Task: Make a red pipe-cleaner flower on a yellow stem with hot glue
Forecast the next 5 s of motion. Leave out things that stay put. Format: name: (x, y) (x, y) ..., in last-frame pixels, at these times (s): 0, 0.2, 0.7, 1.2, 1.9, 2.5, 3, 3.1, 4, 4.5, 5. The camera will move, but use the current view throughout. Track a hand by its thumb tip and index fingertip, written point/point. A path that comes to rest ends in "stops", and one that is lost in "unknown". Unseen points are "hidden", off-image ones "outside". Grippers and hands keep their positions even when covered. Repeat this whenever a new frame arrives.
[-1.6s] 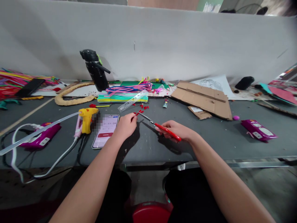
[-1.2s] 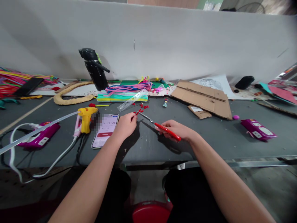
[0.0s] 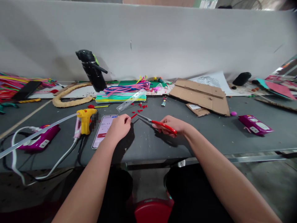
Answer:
left hand: (130, 119)/(132, 124) (130, 119)/(132, 123) (131, 116)/(132, 120) (135, 115)/(136, 120) (136, 116)/(136, 121) (136, 117)/(137, 122) (133, 119)/(134, 123) (132, 119)/(134, 122) (135, 115)/(136, 121) stops
right hand: (152, 128)/(162, 133) (153, 127)/(161, 133) (154, 127)/(161, 133) (154, 126)/(161, 133) (155, 127)/(162, 133) (154, 128)/(163, 133) (153, 123)/(161, 132) (154, 123)/(161, 132) (154, 128)/(161, 134) stops

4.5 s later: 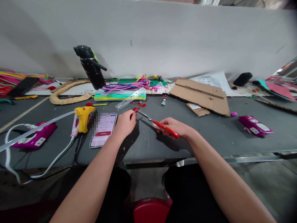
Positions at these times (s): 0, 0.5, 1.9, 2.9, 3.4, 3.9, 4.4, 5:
right hand: (153, 128)/(161, 133) (153, 128)/(161, 133) (153, 121)/(161, 131) (153, 127)/(160, 133) (152, 128)/(161, 133) (153, 129)/(162, 133) (152, 126)/(163, 132) (154, 126)/(160, 133)

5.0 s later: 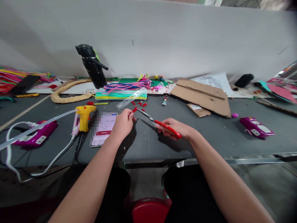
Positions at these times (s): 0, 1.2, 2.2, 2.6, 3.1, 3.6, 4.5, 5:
left hand: (132, 114)/(134, 116) (135, 115)/(136, 119) (133, 115)/(133, 121) (133, 113)/(133, 119) (137, 112)/(136, 120) (137, 113)/(136, 120) (134, 117)/(134, 122) (131, 115)/(132, 120)

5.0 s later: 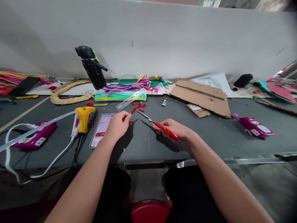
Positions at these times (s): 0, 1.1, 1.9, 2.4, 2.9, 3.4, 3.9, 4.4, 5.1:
left hand: (131, 116)/(131, 122) (137, 114)/(136, 121) (137, 116)/(136, 123) (131, 115)/(132, 120) (135, 113)/(134, 117) (136, 113)/(136, 117) (136, 113)/(137, 116) (136, 114)/(136, 115) (134, 114)/(135, 117)

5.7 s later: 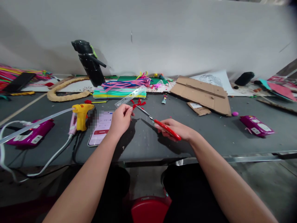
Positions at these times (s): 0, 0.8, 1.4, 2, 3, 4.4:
red and yellow handled scissors: (158, 123) (157, 123) (157, 123) (157, 123) (159, 122) (180, 122)
red pipe cleaner: (134, 107) (136, 106) (136, 107) (136, 108) (134, 106) (134, 118)
left hand: (132, 108)/(133, 112) (139, 109)/(139, 113) (139, 110)/(138, 113) (138, 110)/(138, 113) (136, 110)/(135, 115) (137, 121)/(136, 126)
right hand: (154, 126)/(161, 133) (154, 128)/(161, 133) (153, 129)/(163, 133) (153, 129)/(162, 133) (151, 125)/(160, 133) (136, 124)/(133, 121)

